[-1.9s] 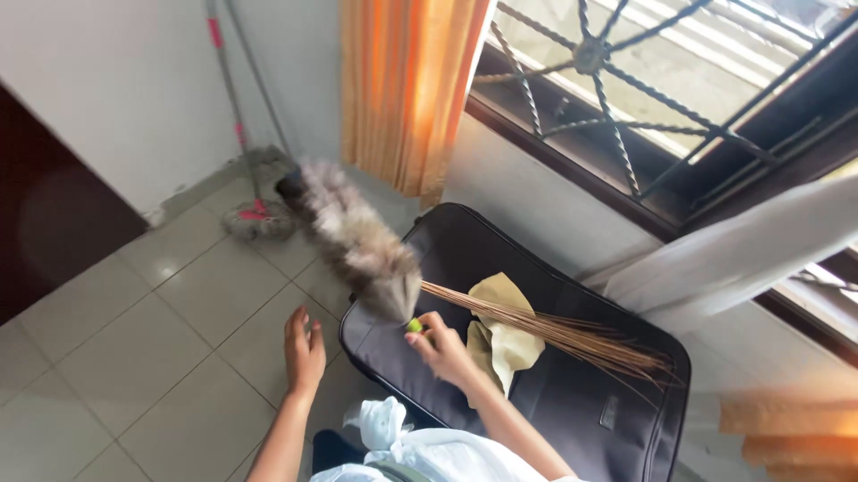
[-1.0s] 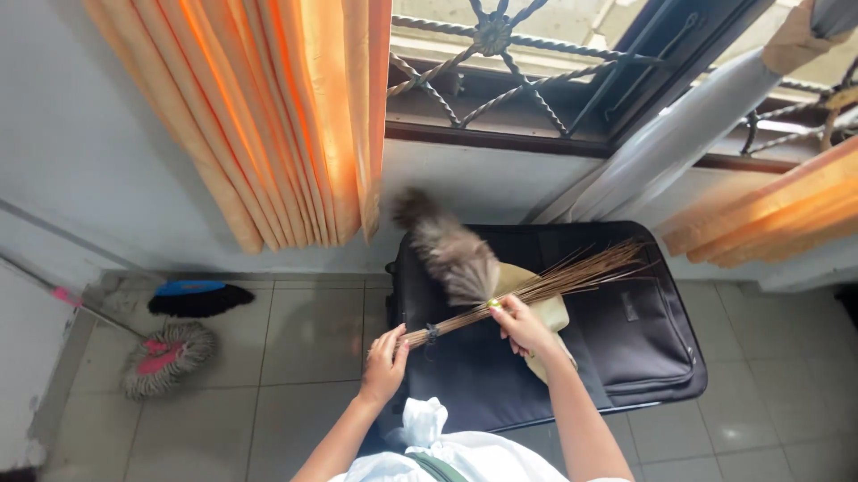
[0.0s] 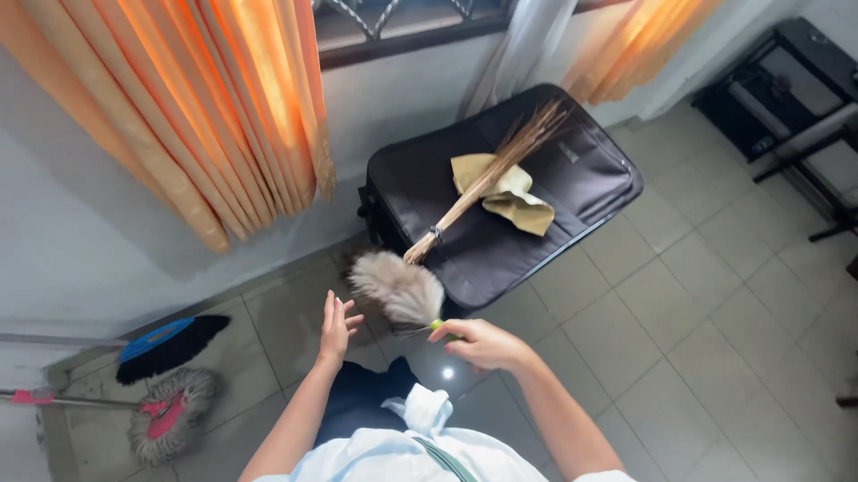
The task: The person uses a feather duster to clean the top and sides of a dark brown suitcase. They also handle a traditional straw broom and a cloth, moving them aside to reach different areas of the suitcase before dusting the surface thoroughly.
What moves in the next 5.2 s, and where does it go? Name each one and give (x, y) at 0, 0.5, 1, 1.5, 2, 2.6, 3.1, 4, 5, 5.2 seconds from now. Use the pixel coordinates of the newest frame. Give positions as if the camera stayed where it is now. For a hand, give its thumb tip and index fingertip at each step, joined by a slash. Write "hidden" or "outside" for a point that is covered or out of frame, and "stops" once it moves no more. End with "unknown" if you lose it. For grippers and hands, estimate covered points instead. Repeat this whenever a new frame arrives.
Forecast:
feather duster: (397, 288) (392, 264) (354, 232) (312, 199) (328, 112) (388, 90) (351, 95) (316, 57) (413, 163) (416, 208)
orange curtain: (194, 107) (194, 107) (194, 107) (194, 107) (134, 14) outside outside outside outside outside
left hand: (335, 300)/(329, 292) (298, 309)/(310, 302) (247, 247)/(268, 247) (272, 116)/(296, 107) (268, 52)/(270, 21) (242, 46)/(256, 32) (251, 56)/(259, 51) (250, 52)/(254, 51) (393, 160)/(381, 171) (381, 145)/(374, 160)
right hand: (451, 347)/(437, 345) (431, 341)/(417, 336) (375, 323)/(366, 318) (311, 282)/(314, 270) (349, 139)/(354, 141) (395, 75)/(400, 85) (361, 88)/(357, 94) (317, 75)/(312, 77) (298, 282)/(374, 247) (309, 302)/(378, 278)

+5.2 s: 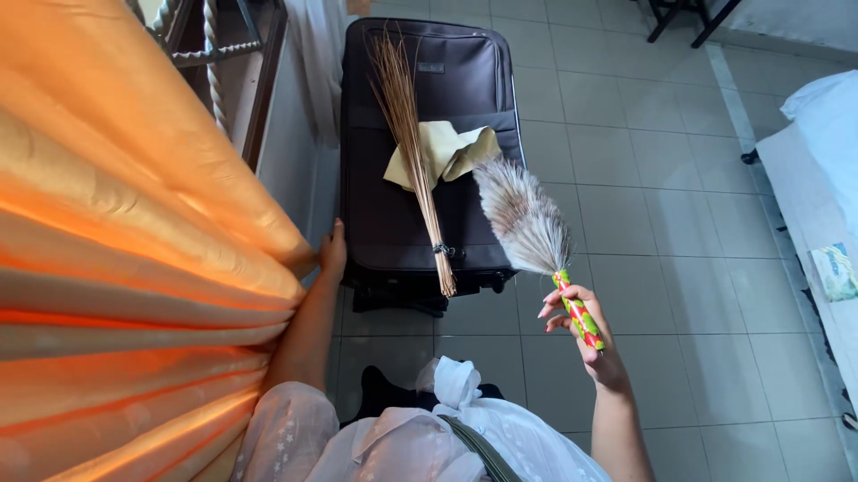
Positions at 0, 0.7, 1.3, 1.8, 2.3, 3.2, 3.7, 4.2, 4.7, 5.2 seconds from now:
feather duster: (526, 225) (516, 231) (516, 227) (529, 219) (505, 223) (448, 178) (421, 154) (453, 173) (493, 210) (583, 195)
straw hand broom: (417, 165) (417, 165) (417, 165) (407, 132) (425, 101) (365, 67) (358, 76) (372, 72) (439, 49) (428, 72)
pale yellow cloth: (442, 153) (442, 153) (442, 153) (442, 153) (453, 129) (397, 104) (383, 134) (413, 107) (468, 101) (441, 118)
left hand: (338, 216)/(332, 231) (363, 215)/(350, 214) (441, 215)/(409, 197) (430, 208)/(423, 196) (431, 167)/(422, 156) (387, 132)/(384, 134) (371, 173)/(367, 167) (396, 148)/(394, 140) (450, 133)/(447, 125) (430, 147)/(417, 146)
right hand: (598, 364)/(565, 294) (515, 317)/(511, 308) (525, 305)/(520, 300) (534, 300)/(527, 296) (561, 290)/(553, 287) (487, 245)/(481, 244) (441, 203)/(435, 201) (487, 226)/(480, 228) (555, 278)/(546, 277) (603, 272)/(594, 271)

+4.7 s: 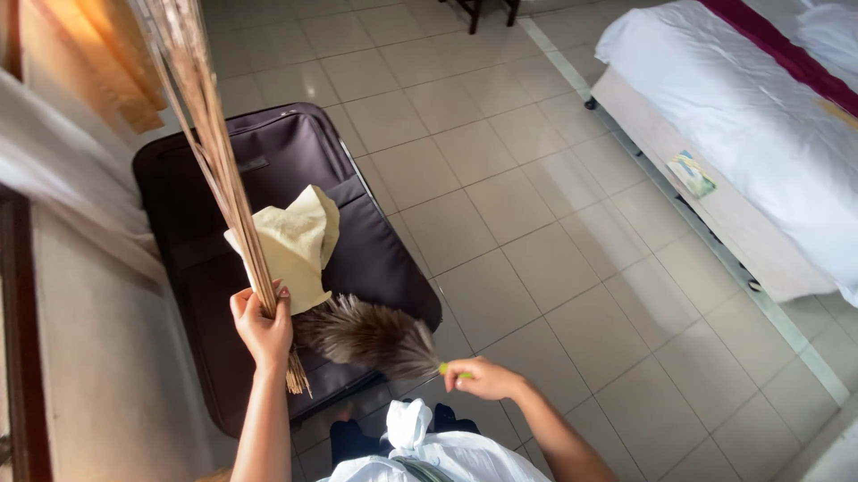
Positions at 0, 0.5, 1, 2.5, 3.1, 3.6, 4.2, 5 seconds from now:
feather duster: (373, 337) (454, 287) (429, 287) (440, 283) (441, 314) (436, 333) (440, 415) (349, 418)
straw hand broom: (235, 208) (248, 211) (263, 245) stops
left hand: (285, 292)/(277, 284) (282, 292)/(267, 296) (295, 305)/(275, 280) (384, 359)/(380, 314) (383, 374)/(382, 327) (374, 371)/(371, 328) (319, 399)/(309, 372) outside
right hand: (462, 385)/(453, 388) (502, 364)/(494, 365) (483, 365)/(474, 366) (473, 349)/(467, 329) (463, 383)/(458, 366) (442, 406)/(439, 392) outside/(474, 453) (415, 374)/(403, 363)

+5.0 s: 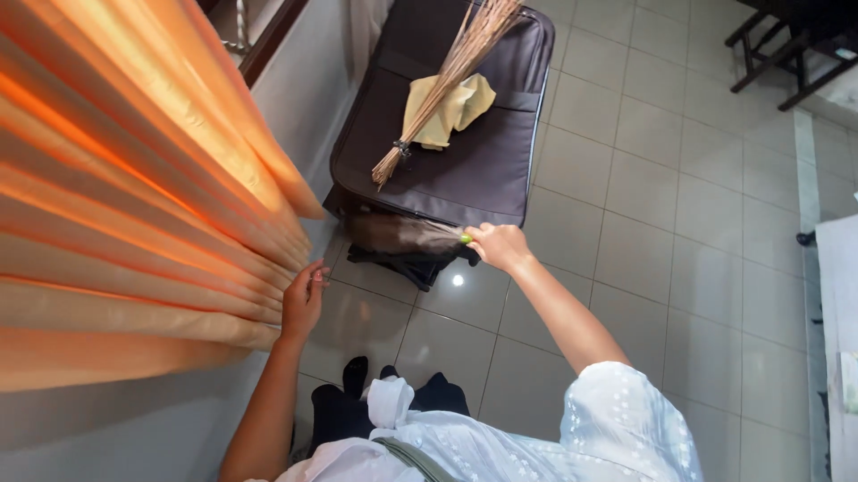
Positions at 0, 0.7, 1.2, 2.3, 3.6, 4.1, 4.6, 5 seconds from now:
feather duster: (406, 234) (447, 239) (469, 253) (536, 215) (570, 109) (547, 60) (548, 64) outside
straw hand broom: (437, 91) (437, 91) (437, 91) (437, 91) (419, 91) (437, 71) (372, 55) (474, 22)
pale yellow cloth: (448, 108) (448, 108) (448, 108) (448, 108) (434, 105) (448, 96) (421, 62) (517, 3)
dark brown suitcase: (445, 114) (445, 114) (445, 114) (445, 114) (445, 114) (437, 124) (450, 124) (540, 118)
left hand: (317, 275)/(321, 260) (327, 266)/(334, 251) (356, 258)/(365, 247) (444, 243)/(447, 234) (445, 115)/(413, 77) (420, 109)/(417, 86) (421, 90)/(405, 74) (493, 45)/outside
right hand: (471, 245)/(468, 232) (499, 247)/(503, 237) (514, 258)/(523, 251) (532, 273)/(526, 287) (550, 167)/(550, 188) (508, 110)/(520, 121) (507, 121)/(507, 122) (543, 45)/(531, 45)

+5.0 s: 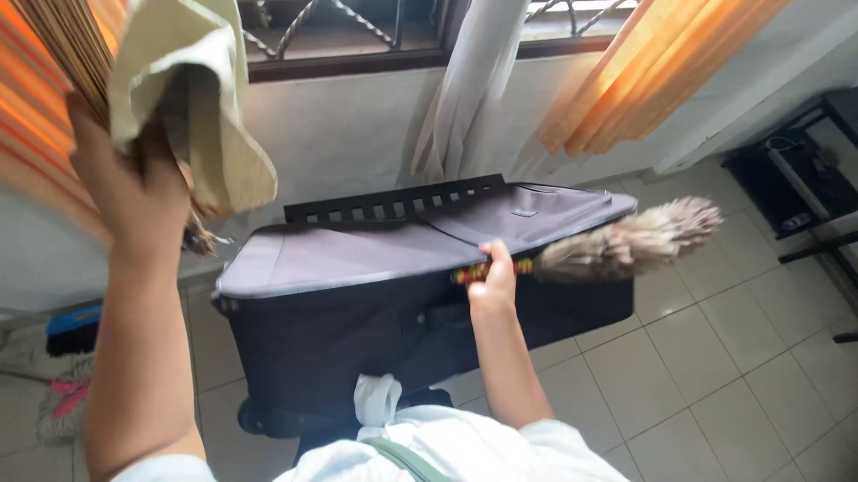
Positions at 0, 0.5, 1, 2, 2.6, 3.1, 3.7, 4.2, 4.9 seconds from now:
feather duster: (610, 249) (535, 146) (391, 211) (474, 274) (564, 259) (427, 317) (416, 314) (413, 296) (393, 317)
straw hand broom: (91, 74) (232, 74) (235, 82) (427, 153) (400, 164) (363, 174) stops
pale yellow cloth: (194, 107) (276, 138) (264, 145) (410, 191) (408, 192) (403, 181) stops
dark brown suitcase: (422, 301) (405, 247) (370, 228) stops
left hand: (144, 119)/(108, 74) (229, 171)/(207, 122) (223, 170)/(212, 134) (399, 204)/(411, 144) (379, 214)/(381, 157) (360, 282)/(365, 238) (350, 264)/(361, 235) (349, 265)/(358, 237) (339, 263)/(344, 238)
right hand: (488, 248)/(487, 241) (423, 147)/(438, 162) (467, 310)/(454, 300) (499, 373)/(507, 347) (535, 347)/(556, 339) (379, 317)/(382, 314) (362, 311)/(364, 309) (353, 305)/(359, 306) (323, 347)/(332, 342)

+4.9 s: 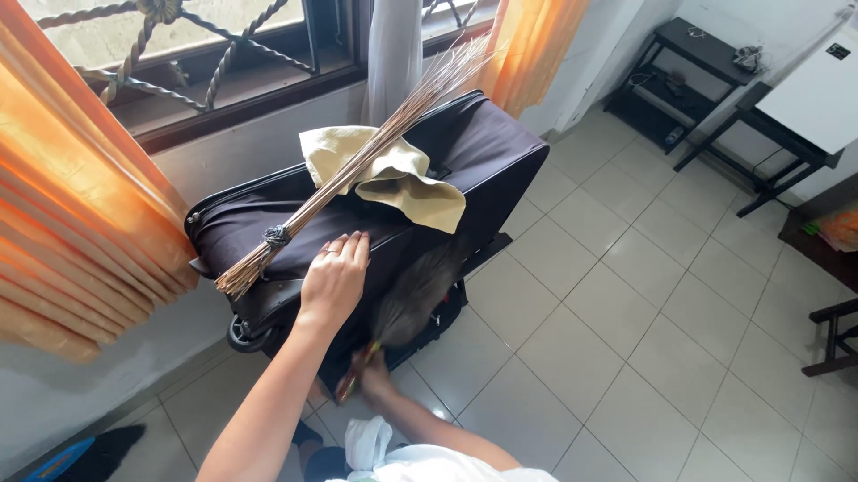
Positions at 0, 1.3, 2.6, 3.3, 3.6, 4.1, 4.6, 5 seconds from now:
feather duster: (409, 305) (348, 331) (312, 368) (331, 350) (391, 291) (424, 257) (375, 379) (369, 417)
left hand: (363, 258)/(360, 233) (212, 323)/(197, 302) (254, 274)/(262, 241) (253, 266)/(263, 240) (252, 266)/(262, 239) (249, 260)/(259, 234) (253, 257)/(258, 223) (189, 303)/(204, 275)
right hand: (357, 356)/(361, 350) (277, 383)/(287, 382) (257, 392)/(266, 395) (275, 365)/(282, 366) (309, 341)/(324, 335) (332, 312)/(349, 303) outside/(372, 455) outside

